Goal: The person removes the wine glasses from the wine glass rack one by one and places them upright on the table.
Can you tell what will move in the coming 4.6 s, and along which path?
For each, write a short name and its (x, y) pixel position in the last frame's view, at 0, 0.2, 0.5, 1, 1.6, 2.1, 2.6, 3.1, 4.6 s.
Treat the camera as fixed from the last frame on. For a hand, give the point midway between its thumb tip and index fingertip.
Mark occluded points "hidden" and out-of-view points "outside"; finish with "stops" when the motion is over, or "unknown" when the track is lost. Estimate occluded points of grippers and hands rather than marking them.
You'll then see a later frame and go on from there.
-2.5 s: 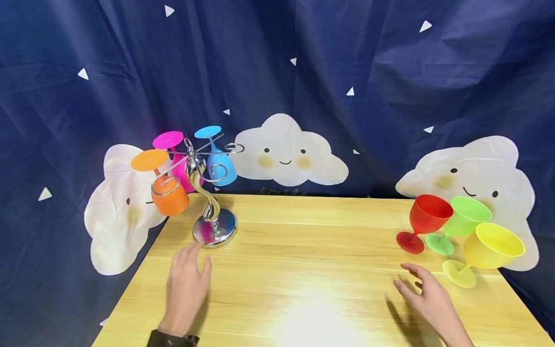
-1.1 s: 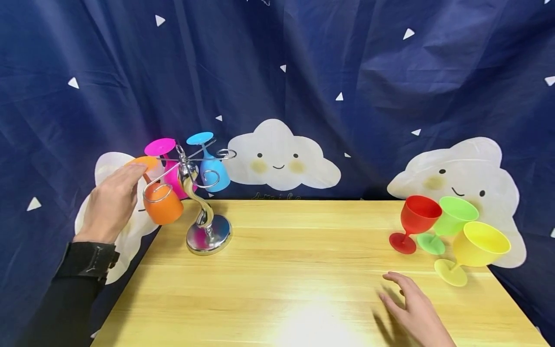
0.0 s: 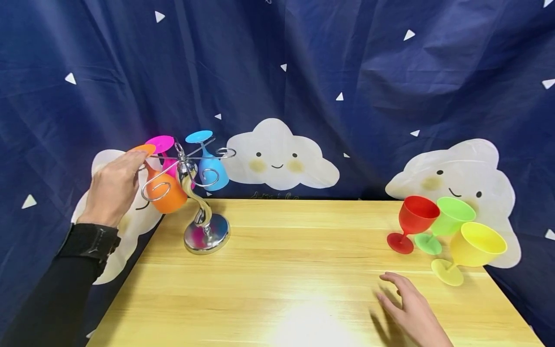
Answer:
orange plastic wine glass: (161, 185) (165, 187) (166, 191) (159, 203) (158, 243) (202, 274) (240, 248) (279, 259) (298, 255)
left hand: (138, 159) (142, 163) (144, 167) (131, 178) (115, 209) (181, 253) (238, 270) (277, 280) (287, 280)
right hand: (379, 288) (379, 287) (379, 288) (377, 289) (374, 288) (370, 288) (346, 285) (318, 279) (297, 272)

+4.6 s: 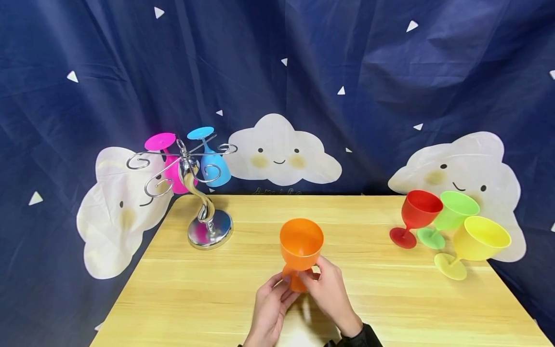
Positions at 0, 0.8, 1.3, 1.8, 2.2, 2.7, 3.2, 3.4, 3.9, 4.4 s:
orange plastic wine glass: (300, 251) (349, 244) (378, 242) (405, 241) (422, 241) (435, 241) stops
left hand: (289, 275) (266, 257) (263, 257) (264, 257) (263, 258) (265, 260) (262, 259) (260, 259) (242, 244) (191, 188)
right hand: (299, 267) (347, 259) (372, 259) (399, 258) (415, 259) (426, 258) (427, 259) (430, 261) (424, 280) (405, 289)

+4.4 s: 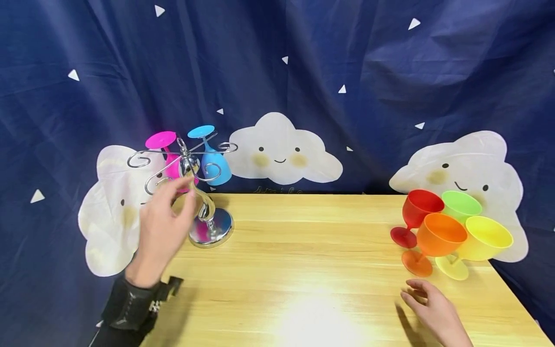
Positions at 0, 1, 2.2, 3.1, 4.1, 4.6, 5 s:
pink plastic wine glass: (174, 169) (176, 170) (177, 168) (180, 165) (154, 178) (146, 212) (179, 235)
left hand: (191, 186) (169, 144) (159, 140) (169, 137) (120, 148) (114, 174) (161, 218)
right hand: (405, 288) (384, 290) (381, 290) (379, 289) (376, 290) (374, 290) (370, 289)

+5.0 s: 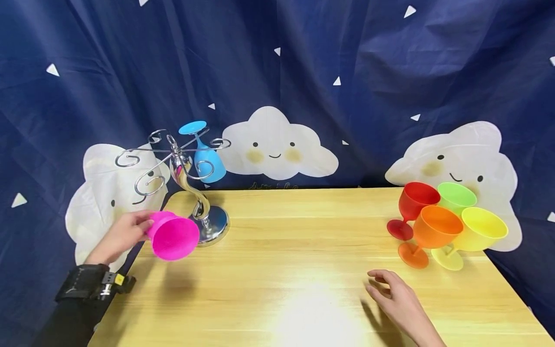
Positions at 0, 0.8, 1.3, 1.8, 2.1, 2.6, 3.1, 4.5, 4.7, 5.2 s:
pink plastic wine glass: (173, 235) (246, 223) (282, 233) (304, 237) (312, 246) (308, 242) (323, 231) (375, 208) (378, 207) (382, 207)
left hand: (154, 217) (228, 235) (270, 253) (289, 257) (294, 261) (297, 265) (290, 263) (291, 268) (290, 266) (281, 255)
right hand: (367, 283) (344, 275) (319, 272) (306, 262) (304, 264) (305, 261) (318, 250) (368, 226) (372, 225) (375, 225)

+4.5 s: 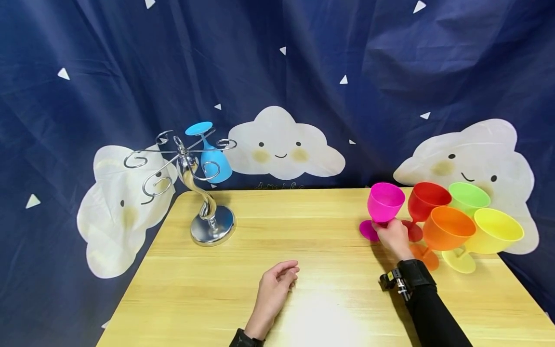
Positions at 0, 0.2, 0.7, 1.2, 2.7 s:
left hand: (297, 269) (296, 267) (287, 256) (262, 217) (205, 132)
right hand: (376, 227) (379, 226) (383, 226) (387, 233) (376, 258)

